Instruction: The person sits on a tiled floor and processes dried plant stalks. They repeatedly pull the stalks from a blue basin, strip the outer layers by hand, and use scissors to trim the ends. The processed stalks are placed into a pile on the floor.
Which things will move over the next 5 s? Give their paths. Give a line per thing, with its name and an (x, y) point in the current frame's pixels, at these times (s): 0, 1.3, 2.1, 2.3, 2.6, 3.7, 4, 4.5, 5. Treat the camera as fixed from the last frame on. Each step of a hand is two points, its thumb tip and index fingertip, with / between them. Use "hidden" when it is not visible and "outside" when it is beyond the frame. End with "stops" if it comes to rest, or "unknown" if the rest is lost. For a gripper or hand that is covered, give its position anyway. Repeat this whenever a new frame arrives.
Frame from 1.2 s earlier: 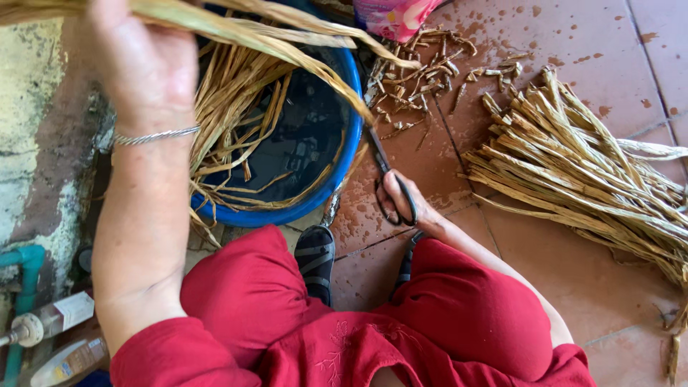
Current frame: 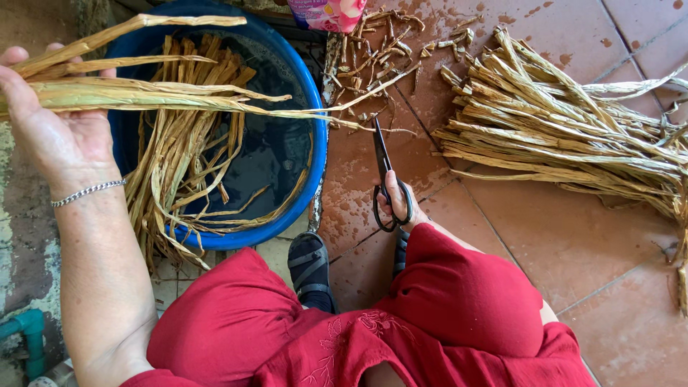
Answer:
black scissors: (386, 178) (390, 153) (406, 130) (380, 175) (366, 186) (360, 182) stops
small bunch of dried stalks: (97, 94) (70, 102) (50, 123) (33, 132) (36, 138) (98, 79) (99, 85) (108, 96) (111, 103)
heap of brown stalk trimmings: (382, 56) (382, 56) (405, 54) (402, 53) (402, 53) (431, 34) (420, 47) (430, 49) (424, 48)
left hand: outside/(23, 67) outside outside outside outside (95, 46)/(111, 60) (101, 57)/(115, 62) (109, 71)/(126, 78) (113, 73)/(128, 85)
right hand: (391, 173)/(374, 184) (379, 165)/(395, 151) (391, 142)/(407, 128) (379, 194)/(388, 166) (367, 202)/(374, 185) (345, 38)/outside (358, 39)/(357, 31) outside (369, 137)/(355, 106)

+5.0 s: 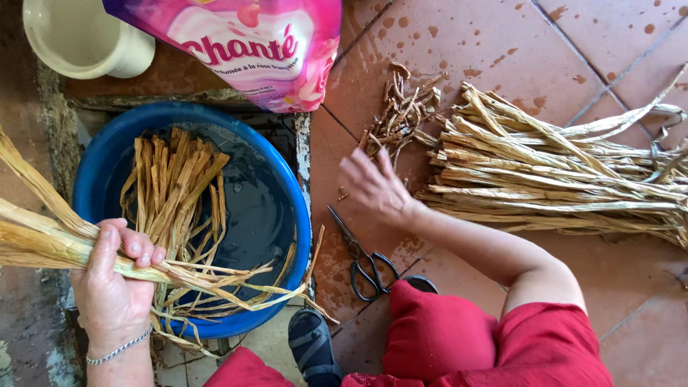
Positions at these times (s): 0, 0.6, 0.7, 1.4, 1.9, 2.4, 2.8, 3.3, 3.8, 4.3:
small bunch of dried stalks: (107, 258) (102, 268) (101, 258) (126, 251) (125, 278) (250, 235) (260, 231) (229, 240) (246, 224) (266, 229)
heap of brown stalk trimmings: (402, 113) (406, 88) (409, 96) stops
large bundle of dried stalks: (554, 172) (554, 172) (554, 172) (549, 188) (597, 200) (572, 205) stops
left hand: (105, 228)/(121, 234) (103, 240)/(118, 239) (112, 230)/(124, 232) (150, 225)/(158, 229) (122, 247)/(137, 248) (275, 230)/(286, 232) (290, 246)/(289, 232) (228, 252)/(249, 238) (251, 235)/(248, 235) (261, 250)/(257, 239)
right hand: (363, 200)/(344, 175) (349, 138)/(344, 109) (356, 162)/(352, 138) (522, 129)/(527, 129) (534, 141)/(546, 135) (303, 234)/(284, 161) (179, 167)/(184, 120) (187, 144)/(184, 152) (228, 167)/(232, 185) (268, 199)/(275, 191)

